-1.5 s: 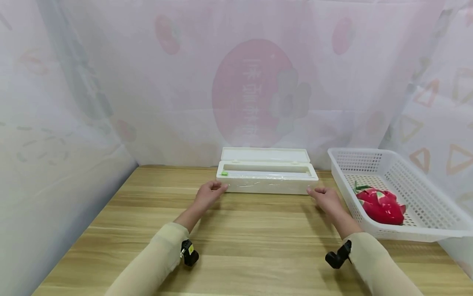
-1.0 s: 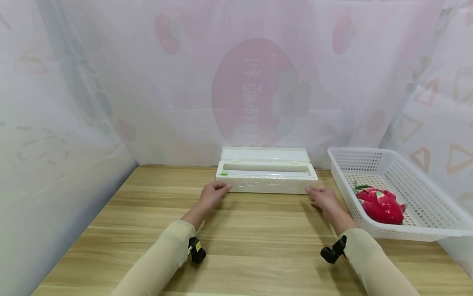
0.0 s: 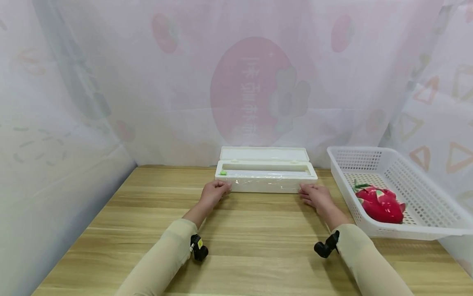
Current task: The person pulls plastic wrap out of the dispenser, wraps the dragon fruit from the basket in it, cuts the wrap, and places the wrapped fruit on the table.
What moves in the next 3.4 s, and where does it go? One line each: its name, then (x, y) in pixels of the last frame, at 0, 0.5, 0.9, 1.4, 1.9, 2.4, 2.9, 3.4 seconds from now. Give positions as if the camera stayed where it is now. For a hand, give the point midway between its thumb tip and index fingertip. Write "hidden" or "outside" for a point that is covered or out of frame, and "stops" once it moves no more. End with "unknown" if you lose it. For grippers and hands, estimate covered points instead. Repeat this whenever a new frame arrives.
clear plastic wrap sheet: (266, 181) (266, 182) (267, 181) (267, 178) (267, 174) (267, 170) (267, 167) (267, 165)
left hand: (224, 186) (226, 186) (226, 184) (225, 178) (224, 171) (222, 165) (221, 158) (219, 155)
right hand: (294, 185) (294, 186) (294, 184) (297, 179) (298, 173) (301, 167) (303, 161) (306, 158)

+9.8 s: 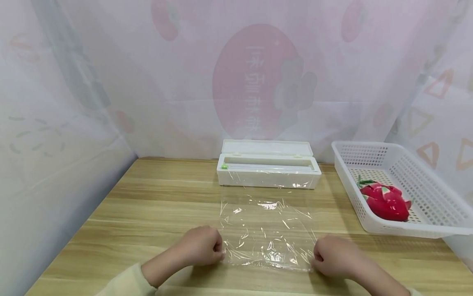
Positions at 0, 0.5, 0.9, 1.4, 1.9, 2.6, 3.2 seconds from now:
left hand: (211, 255) (206, 261) (210, 261) (221, 243) stops
right hand: (312, 264) (312, 271) (310, 267) (300, 249) (300, 251) (302, 255) (307, 248)

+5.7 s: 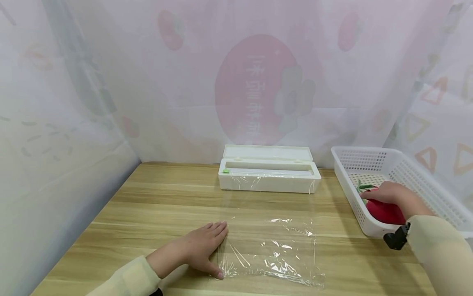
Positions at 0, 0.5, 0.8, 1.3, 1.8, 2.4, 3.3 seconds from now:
red dragon fruit with green leaves: hidden hidden hidden (382, 194) (379, 183) (374, 171) (359, 163)

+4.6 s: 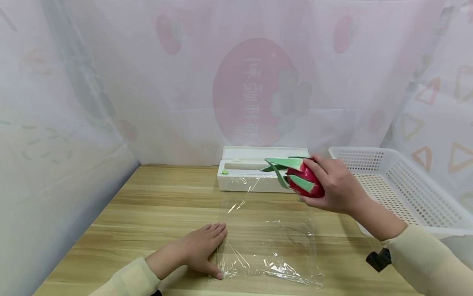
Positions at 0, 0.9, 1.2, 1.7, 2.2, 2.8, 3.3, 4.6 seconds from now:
red dragon fruit with green leaves: (306, 178) (271, 204) (264, 208) stops
right hand: (295, 179) (261, 204) (254, 208) (251, 212) (250, 213) (249, 211) (245, 209) (258, 201)

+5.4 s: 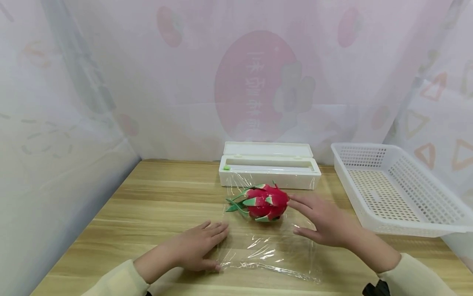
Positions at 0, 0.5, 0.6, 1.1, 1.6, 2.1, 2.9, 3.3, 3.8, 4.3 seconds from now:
clear plastic wrap sheet: (268, 226) (268, 226) (268, 226) (268, 226) (269, 226) (269, 225) (270, 222) (269, 214) (269, 206) (269, 201)
left hand: (220, 247) (221, 253) (221, 255) (221, 260) (219, 263) (219, 260) (215, 241) (213, 220) (213, 204) (216, 191)
right hand: (283, 217) (293, 258) (296, 266) (301, 276) (302, 276) (303, 274) (313, 247) (311, 226) (307, 204) (302, 192)

